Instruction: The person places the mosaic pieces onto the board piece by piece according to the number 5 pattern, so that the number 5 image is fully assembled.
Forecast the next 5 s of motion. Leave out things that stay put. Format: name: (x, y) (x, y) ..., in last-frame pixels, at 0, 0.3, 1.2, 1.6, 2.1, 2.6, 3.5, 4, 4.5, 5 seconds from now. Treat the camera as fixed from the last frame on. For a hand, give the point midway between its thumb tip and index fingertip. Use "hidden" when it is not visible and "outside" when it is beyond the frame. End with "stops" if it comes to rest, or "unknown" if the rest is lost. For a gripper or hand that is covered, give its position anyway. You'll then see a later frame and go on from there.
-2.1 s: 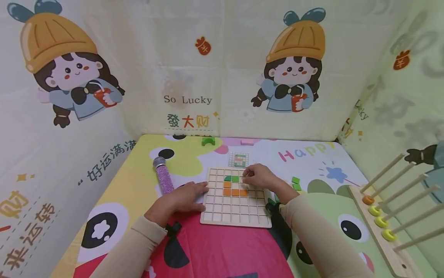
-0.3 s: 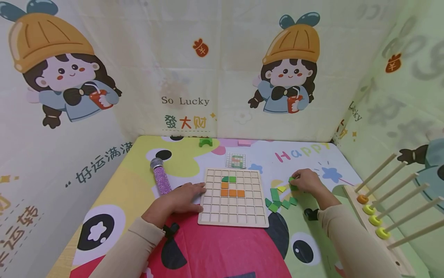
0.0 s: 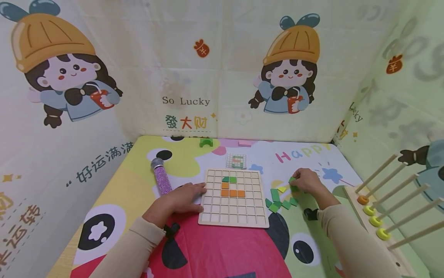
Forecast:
light green square tile: (292, 180) (291, 179) (260, 176) (244, 178) (240, 178) stops
right hand: (294, 183) (293, 183) (261, 177) (246, 178) (242, 178) (241, 180) (258, 181) (283, 184) (294, 192) (298, 193)

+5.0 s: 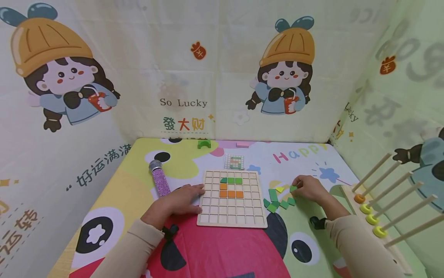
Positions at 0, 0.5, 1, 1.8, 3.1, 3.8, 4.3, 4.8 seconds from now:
light green square tile: (293, 188) (288, 186) (269, 181) (247, 179) stops
right hand: (295, 192) (290, 189) (270, 183) (248, 179) (248, 178) (275, 185) (280, 192) (283, 193)

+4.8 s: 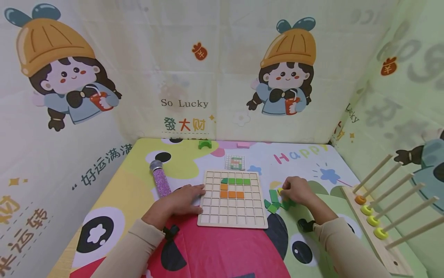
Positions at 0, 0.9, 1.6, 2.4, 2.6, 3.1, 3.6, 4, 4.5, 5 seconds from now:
yellow corner tile: (280, 191) (262, 191) (247, 193) stops
right hand: (284, 193) (264, 194) (248, 195) (247, 197) (249, 195) (267, 191) (274, 194) (275, 195) (276, 195) (270, 195)

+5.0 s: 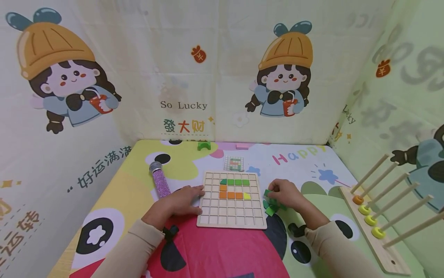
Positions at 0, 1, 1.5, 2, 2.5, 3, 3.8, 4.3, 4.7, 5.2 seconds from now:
dark green square tile: (267, 193) (248, 202) stops
dark green square tile: (272, 200) (272, 200) (272, 200) (272, 200) (272, 200) (272, 201) (271, 200) (261, 198) (250, 206) (248, 211)
right hand: (270, 195) (250, 204) (248, 205) (255, 198) (272, 196) (274, 205) (274, 202) (263, 200) (252, 207) (250, 212)

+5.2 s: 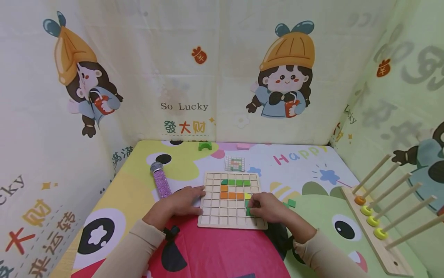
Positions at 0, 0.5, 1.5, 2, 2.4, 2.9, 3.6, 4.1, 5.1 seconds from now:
dark green quarter-circle tile: (266, 204) (266, 204) (266, 204) (266, 203) (267, 203) (266, 201) (261, 201) (249, 218) (248, 220)
right hand: (251, 212) (250, 214) (272, 203) (267, 208) (268, 208) (267, 207) (261, 205) (250, 221) (249, 222)

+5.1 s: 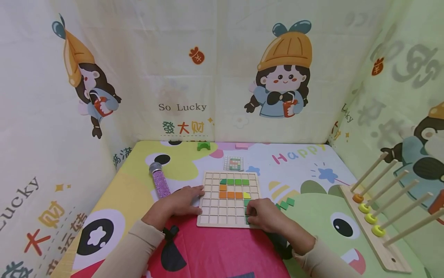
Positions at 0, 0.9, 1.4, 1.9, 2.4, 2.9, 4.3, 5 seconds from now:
dark green square tile: (290, 202) (290, 201) (290, 201) (285, 200) (260, 211) (242, 218) stops
right hand: (249, 222) (285, 207) (294, 205) (287, 203) (263, 212) (245, 219) (247, 217) (282, 208)

